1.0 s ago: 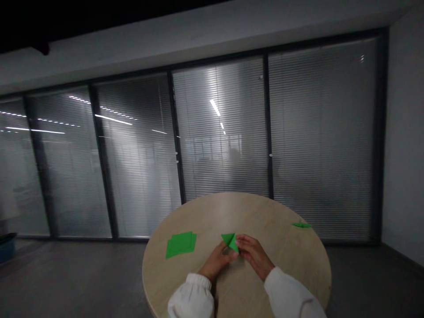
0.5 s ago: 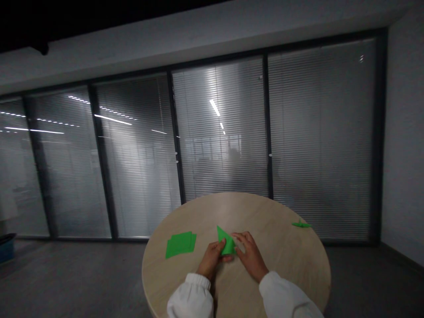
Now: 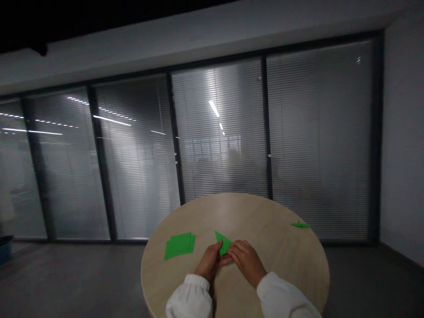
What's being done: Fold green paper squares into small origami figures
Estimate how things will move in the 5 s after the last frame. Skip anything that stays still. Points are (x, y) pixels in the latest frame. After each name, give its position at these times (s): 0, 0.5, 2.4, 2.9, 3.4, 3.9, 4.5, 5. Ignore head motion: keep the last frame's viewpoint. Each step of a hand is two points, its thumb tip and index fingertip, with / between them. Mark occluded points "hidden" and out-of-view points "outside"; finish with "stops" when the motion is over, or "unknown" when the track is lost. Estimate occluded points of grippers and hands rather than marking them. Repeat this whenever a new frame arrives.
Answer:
partly folded green paper: (224, 243) (224, 246) (239, 249) (235, 251) (228, 254) (229, 259) stops
left hand: (226, 239)/(228, 247) (225, 239)/(229, 241) (234, 248)/(235, 248) (230, 244)/(226, 238) (226, 241)/(219, 230) (229, 241)/(226, 243) (229, 240)/(227, 244) (229, 243)/(223, 238)
right hand: (231, 252)/(227, 255) (232, 252)/(224, 241) (244, 234)/(241, 230) (236, 242)/(239, 232) (231, 251)/(231, 249) (230, 250)/(231, 253) (230, 252)/(232, 258) (232, 255)/(235, 262)

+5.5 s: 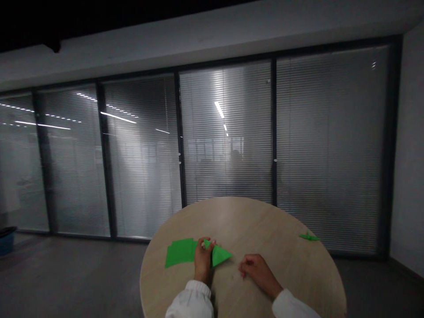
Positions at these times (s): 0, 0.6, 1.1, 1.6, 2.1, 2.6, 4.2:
partly folded green paper: (218, 254) (232, 264) (225, 258) (230, 248) (230, 247) (238, 252) (240, 258)
left hand: (219, 241)/(212, 241) (233, 244)/(230, 251) (220, 236)/(220, 242) (217, 234)/(225, 236) (226, 239)/(230, 236) (235, 248)/(238, 243) (237, 251)/(234, 242)
right hand: (241, 265)/(242, 274) (233, 257)/(236, 262) (236, 258)/(237, 262) (241, 251)/(241, 254) (237, 252)/(239, 244) unknown

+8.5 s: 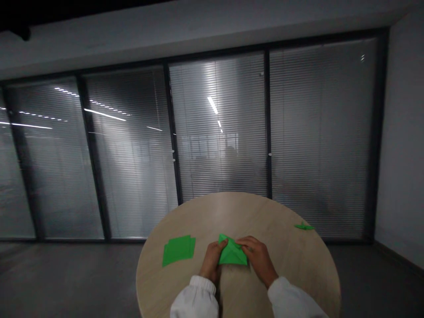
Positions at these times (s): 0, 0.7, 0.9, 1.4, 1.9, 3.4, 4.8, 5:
partly folded green paper: (232, 253) (231, 256) (230, 257) (234, 259) (238, 251) (236, 247) (240, 258) (241, 260)
left hand: (230, 238)/(233, 245) (230, 238)/(232, 248) (232, 242)/(231, 248) (236, 244)/(232, 252) (240, 252)/(237, 245) (234, 242)/(233, 238) (238, 246)/(240, 252) (240, 249)/(240, 252)
right hand: (241, 246)/(234, 243) (243, 256)/(231, 251) (242, 258)/(230, 253) (237, 251)/(237, 256) (247, 237)/(240, 245) (242, 242)/(242, 243) (241, 247)/(239, 252) (241, 248)/(240, 251)

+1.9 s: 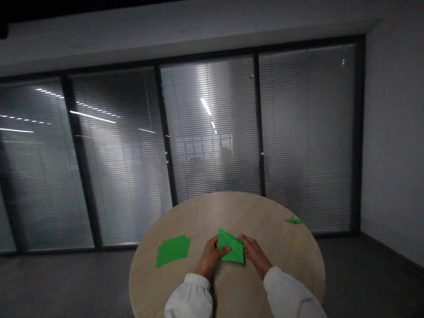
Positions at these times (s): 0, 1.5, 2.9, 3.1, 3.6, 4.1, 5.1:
partly folded green paper: (231, 247) (229, 244) (233, 254) (234, 257) (233, 252) (233, 251) (235, 247)
left hand: (233, 248)/(230, 242) (227, 239)/(226, 236) (231, 243)/(233, 249) (233, 246)/(233, 249) (232, 251)/(231, 247) (232, 248)/(235, 251) (236, 249)/(234, 240)
right hand: (239, 233)/(233, 242) (235, 239)/(235, 240) (234, 244)/(232, 249) (234, 244)/(233, 248) (234, 244)/(232, 241) (233, 244)/(231, 245) (236, 237)/(237, 242)

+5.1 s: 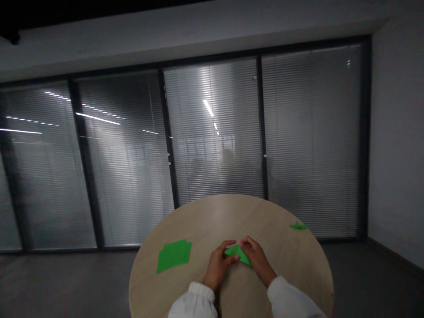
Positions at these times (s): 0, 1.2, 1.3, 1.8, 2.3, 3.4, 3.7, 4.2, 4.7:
partly folded green paper: (238, 254) (242, 253) (240, 254) (242, 262) (232, 246) (230, 255) (232, 257) (231, 250) (230, 249)
left hand: (239, 256)/(237, 245) (237, 248)/(236, 252) (240, 251)/(239, 255) (242, 256)/(238, 266) (233, 245)/(232, 249) (233, 245)/(231, 252) (234, 247)/(231, 255) (237, 251)/(233, 257) (237, 253)/(234, 259)
right hand: (239, 243)/(240, 247) (240, 241)/(241, 245) (239, 244)/(239, 248) (238, 249)/(238, 253) (236, 251)/(237, 253) (237, 253)/(237, 260) (236, 253)/(236, 259) (238, 250)/(238, 256) (237, 248)/(237, 250)

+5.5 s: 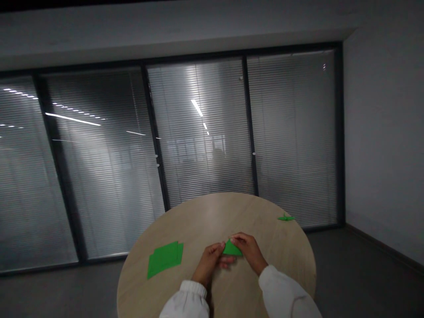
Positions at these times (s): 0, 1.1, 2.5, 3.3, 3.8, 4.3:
left hand: (227, 243)/(230, 250) (227, 246)/(230, 244) (230, 248)/(229, 245) (228, 246)/(229, 247) (230, 247)/(229, 244) (230, 251)/(230, 248)

